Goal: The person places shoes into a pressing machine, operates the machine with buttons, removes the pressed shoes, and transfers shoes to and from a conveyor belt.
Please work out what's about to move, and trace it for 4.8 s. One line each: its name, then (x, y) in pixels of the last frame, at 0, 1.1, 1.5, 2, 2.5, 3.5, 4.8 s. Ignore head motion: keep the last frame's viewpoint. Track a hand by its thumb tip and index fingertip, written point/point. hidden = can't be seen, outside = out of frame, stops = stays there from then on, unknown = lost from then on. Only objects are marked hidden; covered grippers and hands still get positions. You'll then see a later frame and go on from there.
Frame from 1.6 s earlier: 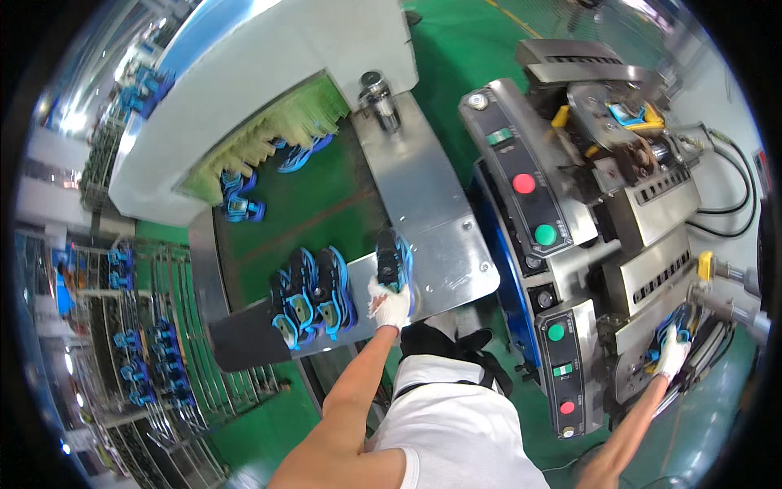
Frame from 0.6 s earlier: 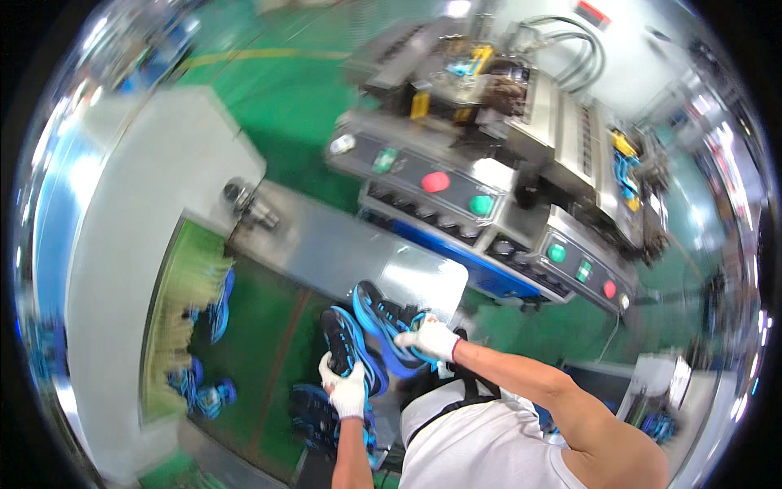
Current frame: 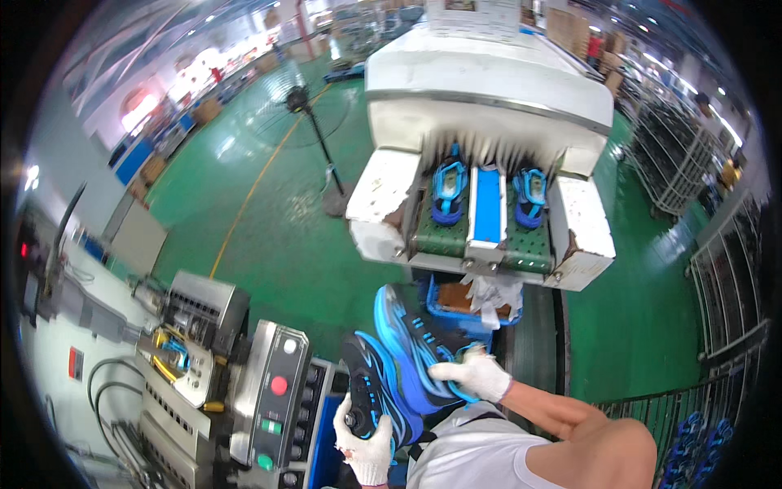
black and blue sneaker: (422, 348) (589, 117) stops
black and blue sneaker: (378, 391) (464, 76) stops
black and blue sneaker: (155, 431) (155, 431) (155, 431) (155, 431) (155, 431) (205, 354) (422, 429)
black and blue sneaker: outside outside outside outside (361, 433) (260, 214) (187, 300)
left hand: (385, 418)/(352, 400) (412, 340)/(408, 346) outside outside (371, 401)/(365, 407) (184, 321)/(167, 340) (427, 411)/(445, 433)
right hand: (431, 376)/(459, 376) (433, 282)/(433, 274) (419, 258)/(408, 250) (406, 271)/(393, 264) (394, 389)/(374, 393) (321, 220)/(320, 227) (178, 314)/(179, 309)

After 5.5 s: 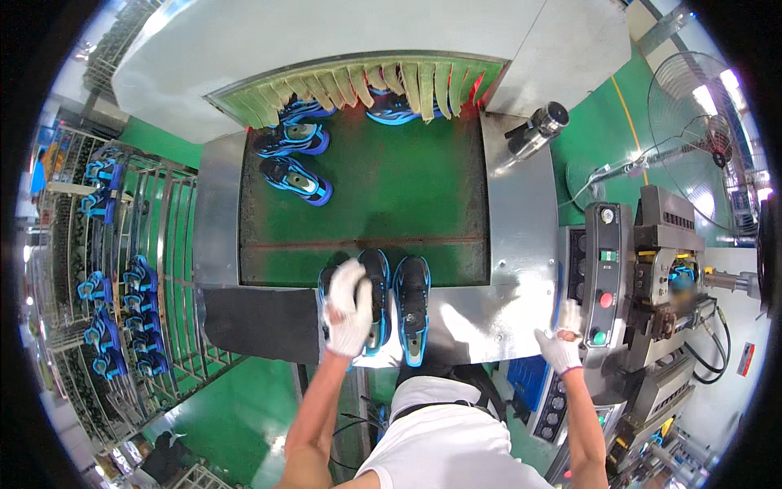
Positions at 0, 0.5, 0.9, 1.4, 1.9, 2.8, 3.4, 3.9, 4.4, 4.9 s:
black and blue sneaker: (661, 443) (661, 443) (661, 443) (661, 443) (661, 443) (644, 419) (486, 314) (487, 311) (482, 299) (534, 445)
black and blue sneaker: (412, 306) (401, 307) (412, 307) (412, 307) (412, 307) (412, 307) (412, 307) (412, 307) (420, 294) (539, 403)
black and blue sneaker: (296, 180) (296, 180) (302, 181) (558, 320) (570, 479) (631, 457) (633, 416) (654, 429) stops
left hand: (379, 284)/(370, 269) (364, 267)/(350, 251) (292, 168)/(285, 164) (548, 341)/(548, 337) (635, 439)/(647, 425) (621, 409)/(623, 391) (455, 318)/(443, 288) (477, 345)/(460, 319) (421, 325)/(401, 299) (503, 402)/(525, 377)
right hand: (535, 337)/(567, 314) (399, 345)/(427, 318) (486, 364)/(514, 353) (522, 343)/(536, 332) (552, 482)/(550, 475) (617, 457)/(619, 453) (640, 407)/(635, 415) (567, 382)/(598, 374) (455, 320)/(476, 313) (508, 438)/(503, 434)

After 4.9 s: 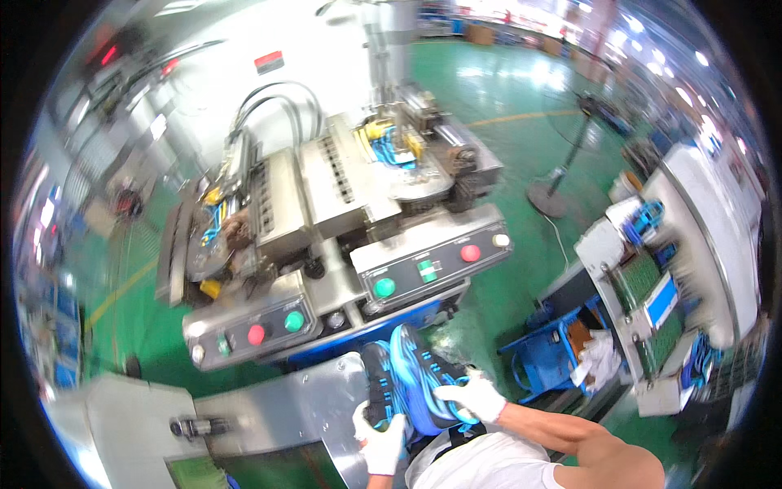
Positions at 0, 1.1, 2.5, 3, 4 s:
black and blue sneaker: (430, 379) (697, 340) stops
black and blue sneaker: (384, 389) (628, 204) stops
black and blue sneaker: (216, 221) (216, 221) (216, 221) (216, 221) (212, 241)
black and blue sneaker: hidden hidden outside (309, 431) (335, 262)
left hand: (401, 418)/(369, 405) (634, 267)/(628, 255) outside (303, 418)/(284, 411) (222, 239)/(198, 241)
right hand: (440, 394)/(448, 381) (677, 283)/(687, 281) (381, 401)/(376, 387) (333, 435)/(330, 414) (352, 266)/(346, 244)

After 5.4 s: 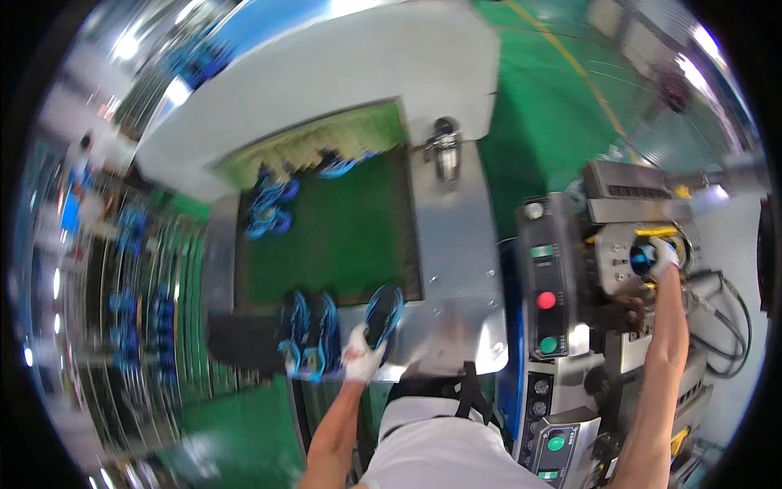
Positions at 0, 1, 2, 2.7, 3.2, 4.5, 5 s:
black and blue sneaker: (381, 320) (378, 353) hidden hidden hidden (364, 333) (414, 320)
black and blue sneaker: (660, 455) (660, 455) (660, 455) (637, 422) (603, 456) (409, 340) (441, 372)
black and blue sneaker: (268, 222) (265, 228) (499, 457) outside (630, 458) (634, 469) (634, 469)
left hand: (393, 344)/(375, 326) (257, 223)/(248, 218) (553, 458)/(593, 455) (635, 416)/(640, 400) (562, 428)/(570, 403) (364, 362)/(339, 340) (399, 348)/(401, 319)
right hand: (662, 242)/(660, 243) (496, 404)/(537, 384) (479, 471)/(487, 456) outside (630, 456)/(629, 448) (404, 376)/(440, 361) (428, 372)/(421, 386)

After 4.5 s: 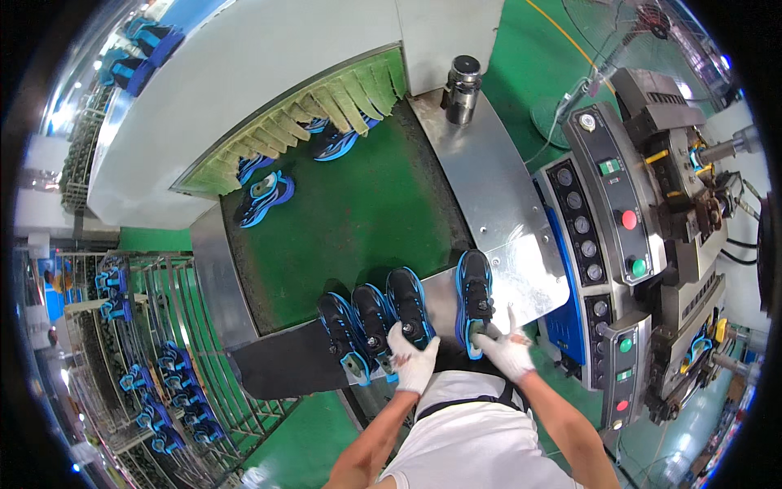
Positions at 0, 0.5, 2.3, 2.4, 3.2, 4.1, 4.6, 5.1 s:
black and blue sneaker: (409, 308) (477, 281) hidden hidden hidden hidden hidden hidden
black and blue sneaker: (474, 300) (534, 321) hidden hidden hidden hidden hidden hidden
black and blue sneaker: (698, 159) (698, 159) (698, 159) (698, 159) (698, 159) (698, 159) (698, 159) (634, 134)
black and blue sneaker: (342, 141) (342, 141) (342, 141) (342, 141) (365, 197) (637, 348) (656, 318) (639, 326)
left hand: (432, 340)/(395, 325) (476, 311)/(471, 278) (343, 235)/(337, 225) (329, 229)/(323, 216) (362, 214)/(362, 207) (637, 186)/(647, 158) (634, 144)/(636, 135) (626, 144)/(629, 111)
right hand: (478, 341)/(507, 313) (511, 327)/(502, 346) (527, 429)/(533, 425) (521, 433)/(527, 429) (491, 333)/(504, 323) (635, 385)/(632, 341) (648, 357)/(651, 327) (631, 360)/(628, 343)

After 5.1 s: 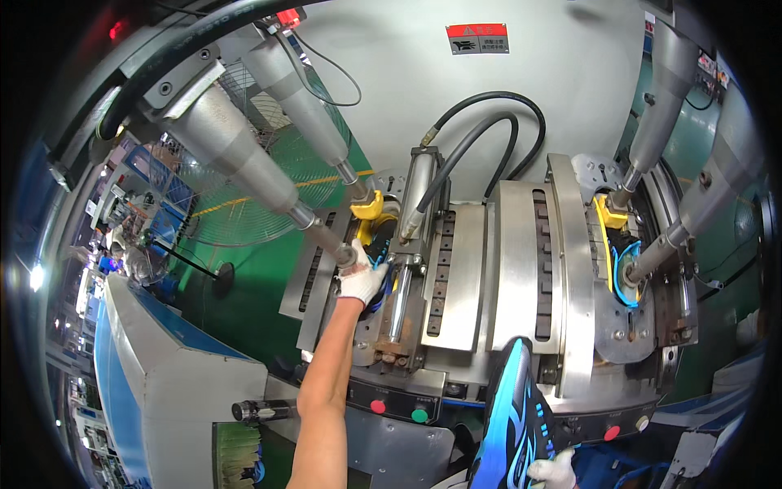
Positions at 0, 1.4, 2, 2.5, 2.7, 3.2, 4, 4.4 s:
black and blue sneaker: (376, 257) (366, 488) outside outside outside hidden hidden hidden
black and blue sneaker: (624, 269) (624, 269) (624, 269) (624, 269) (624, 269) (624, 269) (589, 270) (591, 313)
black and blue sneaker: (516, 422) (411, 215) (367, 264) (367, 264) (367, 264) (367, 264) hidden hidden
black and blue sneaker: outside outside outside outside outside (369, 458) (593, 455) (618, 404)
left hand: (386, 266)/(358, 239) outside outside outside outside outside (603, 278)/(576, 262) (574, 326)/(563, 307)
right hand: (526, 460)/(528, 431) (384, 239)/(389, 242) (440, 398)/(418, 364) (447, 463)/(439, 429) outside/(416, 465) outside/(388, 483) outside/(614, 475) (626, 438)/(629, 431)

